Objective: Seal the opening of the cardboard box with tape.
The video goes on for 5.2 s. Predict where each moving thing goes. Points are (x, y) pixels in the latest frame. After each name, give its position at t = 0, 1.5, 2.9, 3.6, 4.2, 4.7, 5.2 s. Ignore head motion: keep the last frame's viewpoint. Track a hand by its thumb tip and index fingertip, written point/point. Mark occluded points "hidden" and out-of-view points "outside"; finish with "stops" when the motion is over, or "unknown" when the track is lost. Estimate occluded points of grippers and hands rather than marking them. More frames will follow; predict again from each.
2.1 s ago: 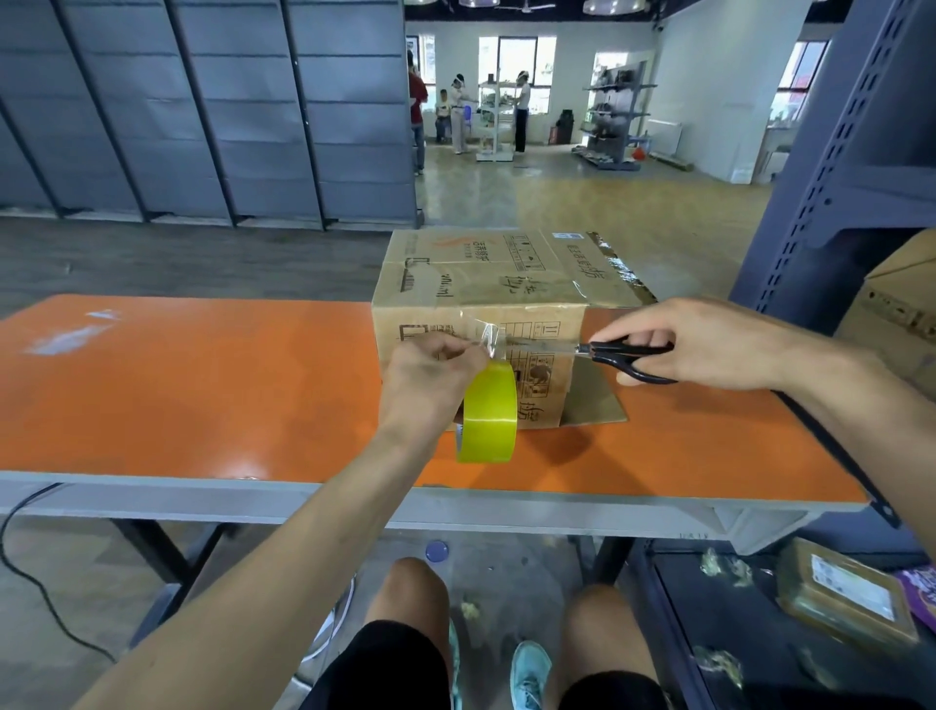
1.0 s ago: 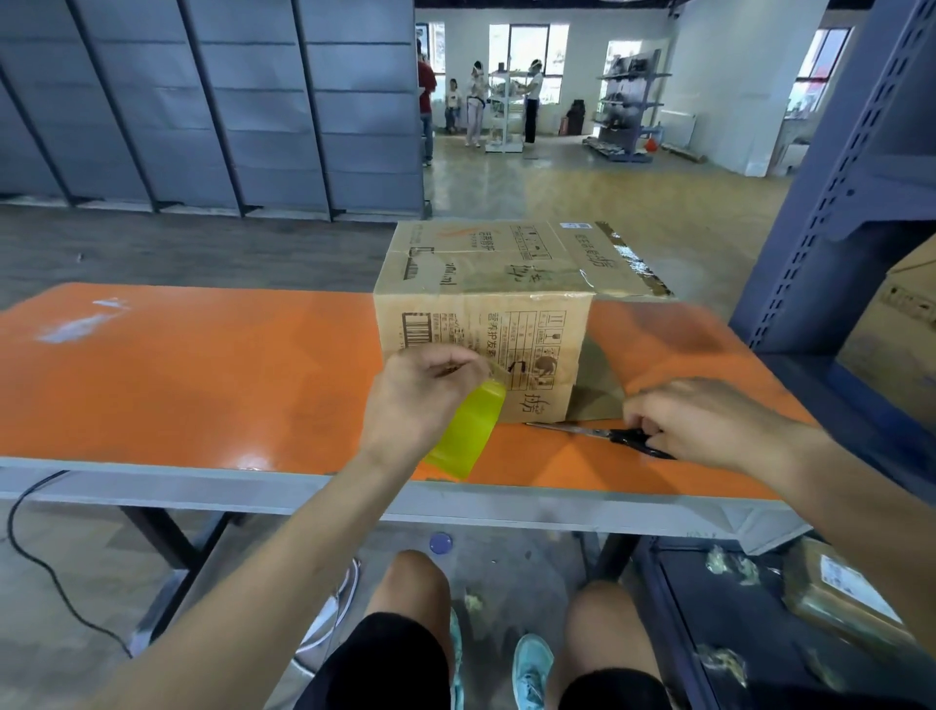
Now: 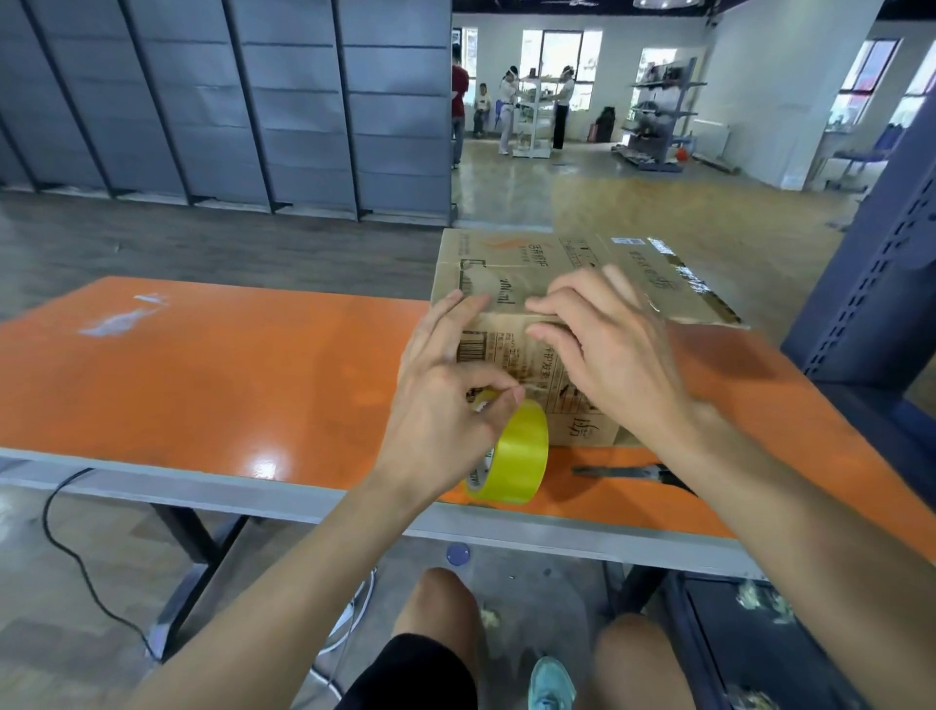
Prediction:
yellow tape roll: (510, 451) (502, 405) (502, 399) (498, 401) (495, 409) stops
black-handled scissors: (652, 473) (652, 473) (652, 473) (652, 473) (652, 473) (652, 473) (673, 481)
left hand: (520, 393)/(523, 392) (507, 266)/(508, 272) (505, 270)/(499, 286) (509, 303)/(515, 300) (509, 324)/(515, 299) (494, 354)/(487, 356) (513, 361)/(485, 350)
right hand: (537, 322)/(544, 304) (511, 354)/(533, 328) (501, 358)/(518, 318) (499, 366)/(518, 322) (494, 363)/(519, 330) (581, 402)/(558, 385) (717, 491)/(665, 458)

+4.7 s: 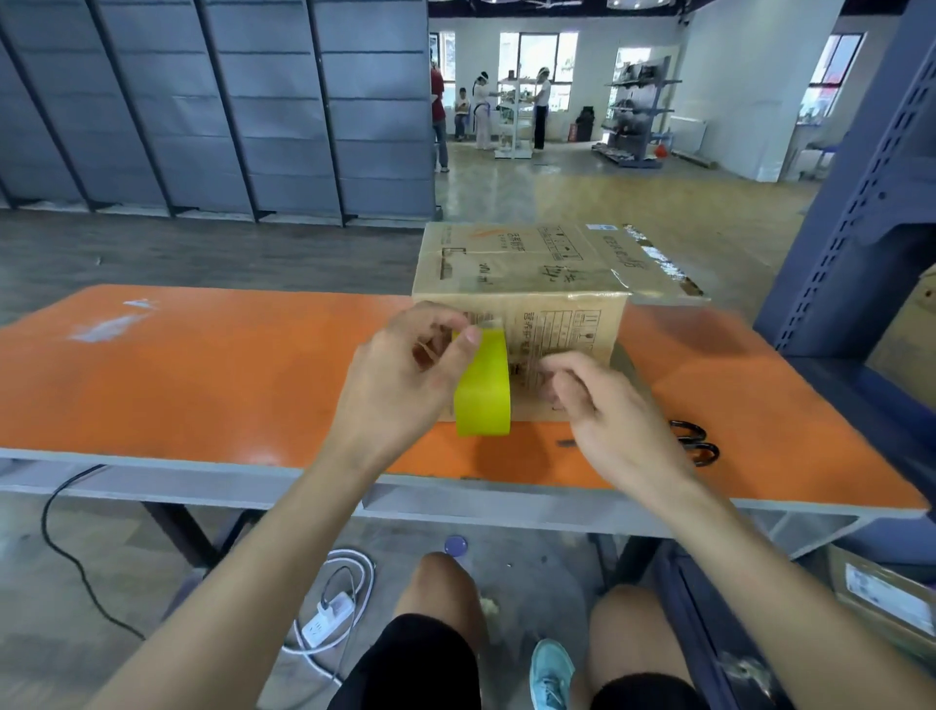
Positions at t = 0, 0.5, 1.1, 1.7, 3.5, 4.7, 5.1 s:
yellow tape roll: (481, 382) (482, 385) (469, 394) (457, 394) (461, 393) (411, 419) (417, 398)
black-handled scissors: (684, 442) (650, 445) (629, 379) (608, 363) (591, 443) stops
left hand: (476, 329)/(470, 332) (494, 332)/(469, 329) (488, 332)/(480, 344) (473, 329)/(478, 341) (483, 332)/(469, 335) (456, 341)/(453, 346) (442, 338)/(452, 343)
right hand: (559, 373)/(538, 360) (692, 455)/(644, 428) (653, 393)/(612, 368) (604, 396)/(580, 365) (518, 320)/(520, 334) (464, 316)/(485, 283) (457, 321)/(489, 288)

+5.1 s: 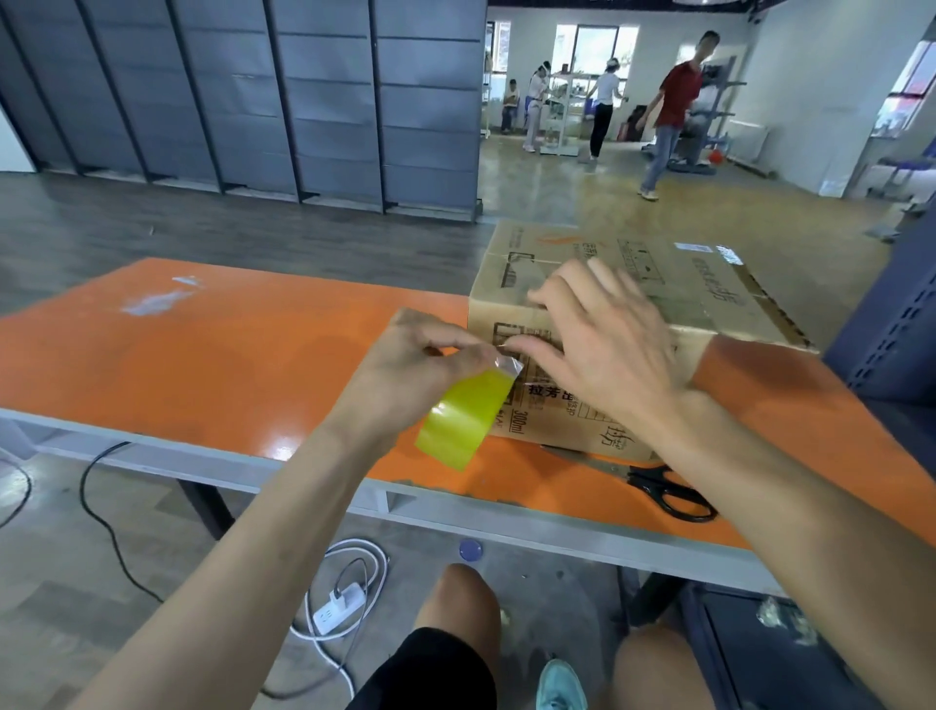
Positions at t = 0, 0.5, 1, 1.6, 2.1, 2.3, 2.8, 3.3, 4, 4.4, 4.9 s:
yellow tape roll: (465, 416) (502, 425) (484, 439) (492, 455) (505, 457) (495, 457) (523, 448) (513, 389) (513, 434) (438, 318) (458, 323)
printed cardboard box: (588, 334) (588, 334) (588, 334) (596, 333) (597, 332) (599, 333) (603, 334) (596, 289) (579, 328) (569, 332) (552, 328)
left hand: (497, 354)/(508, 361) (529, 361)/(544, 359) (515, 381)/(530, 381) (528, 393)/(527, 410) (542, 399)/(545, 405) (534, 397)/(540, 403) (544, 385)/(562, 390) (525, 305)/(536, 309) (526, 358)/(531, 349) (451, 257)/(457, 257) unknown
right hand: (512, 335)/(549, 302) (545, 324)/(526, 295) (554, 334)/(492, 288) (690, 360)/(648, 309) (613, 370)/(602, 309) (653, 378)/(621, 311) (677, 406)/(717, 346) (683, 289)/(718, 203) (632, 302)/(689, 274) (617, 284)/(653, 265) (634, 291)/(646, 256)

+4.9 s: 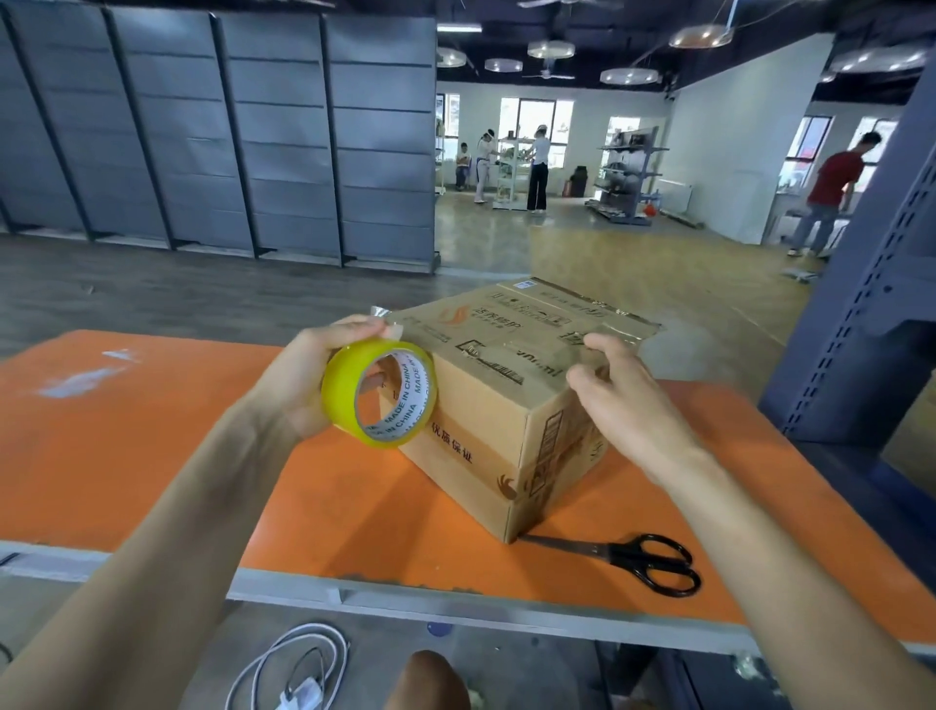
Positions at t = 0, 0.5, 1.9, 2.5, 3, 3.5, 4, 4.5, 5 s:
yellow tape roll: (402, 407) (431, 428) (442, 519) (438, 517) (499, 504) (476, 486) (444, 490) (453, 492) (552, 505)
printed cardboard box: (500, 401) (497, 365) (504, 397) (495, 391) (475, 388) stops
right hand: (574, 365)/(584, 328) (545, 437)/(549, 389) (513, 468)/(498, 464) (595, 381)/(599, 331) (569, 392)/(568, 358) (564, 389)/(568, 356) (568, 384)/(578, 357) (567, 398)/(584, 348) (588, 392)/(578, 363)

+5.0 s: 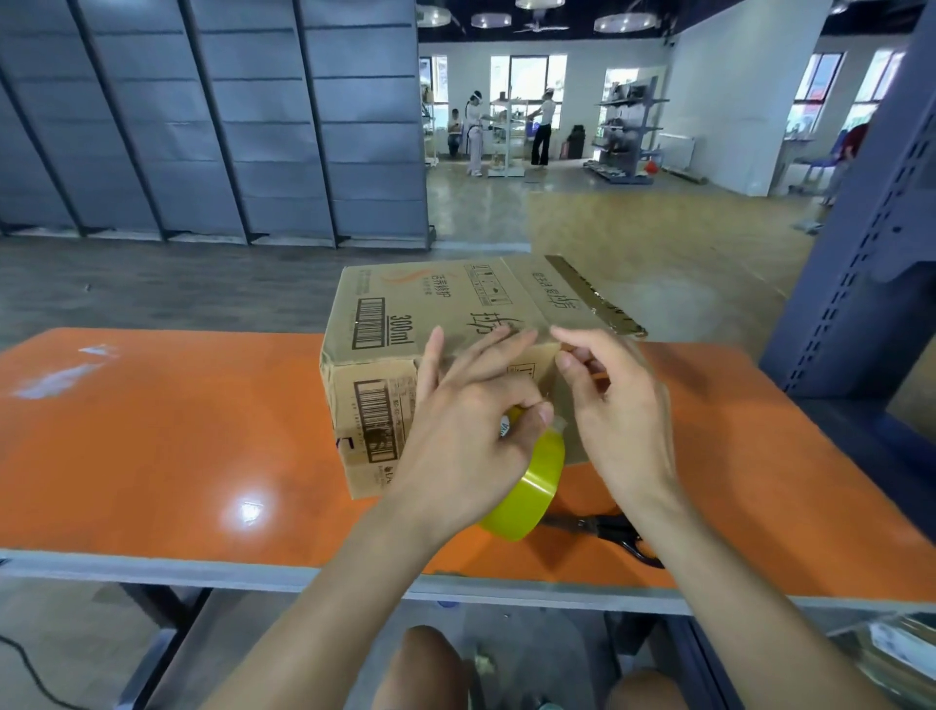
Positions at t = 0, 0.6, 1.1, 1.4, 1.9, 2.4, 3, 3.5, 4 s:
yellow tape roll: (526, 483) (534, 442) (556, 443) (543, 447) (542, 455) (551, 447) (554, 421) (573, 450) (569, 424)
left hand: (545, 409)/(543, 425) (542, 360)/(548, 365) (553, 359)/(568, 360) (543, 369)/(557, 365) (547, 381)/(562, 383) (546, 368)/(554, 375) (547, 342)/(566, 338) (557, 297)/(555, 299) (539, 284)/(539, 295)
right hand: (566, 360)/(554, 330) (605, 363)/(591, 361) (569, 411)/(587, 344) (555, 419)/(565, 364) (556, 347)/(568, 316) (544, 346)/(547, 325) (571, 407)/(571, 360) (593, 397)/(598, 372) (560, 383)/(565, 341)

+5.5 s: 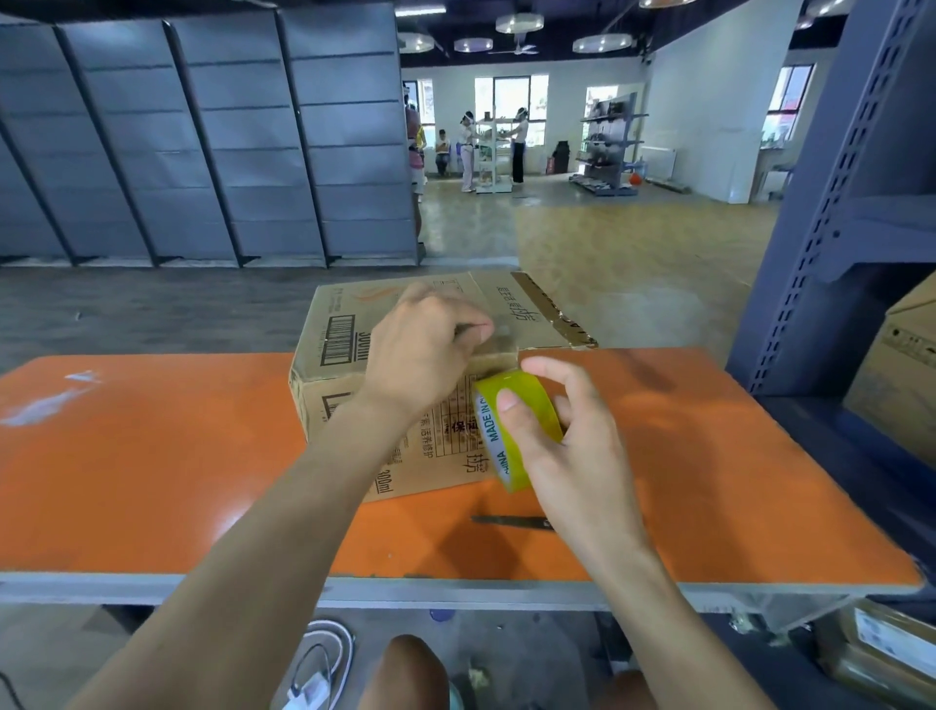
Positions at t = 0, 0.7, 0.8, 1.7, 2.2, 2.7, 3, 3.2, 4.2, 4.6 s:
yellow tape roll: (515, 427) (515, 427) (515, 427) (517, 434) (521, 432) (513, 437) (512, 439) (509, 437) (502, 467) (501, 468)
left hand: (485, 324)/(495, 329) (485, 363)/(516, 320) (482, 362)/(515, 318) (475, 376)/(461, 339) (462, 367)/(466, 366) (436, 366)/(470, 363) (507, 336)/(523, 331) (507, 331)/(522, 317) (506, 361)/(516, 333) (497, 377)/(517, 326)
right hand: (502, 393)/(519, 359) (511, 382)/(520, 350) (512, 383)/(519, 347) (516, 386)/(513, 353) (520, 386)/(513, 353) (515, 405)/(512, 362) (511, 408)/(514, 363) (507, 407)/(513, 364) (495, 425)/(513, 394) (505, 431)/(520, 386)

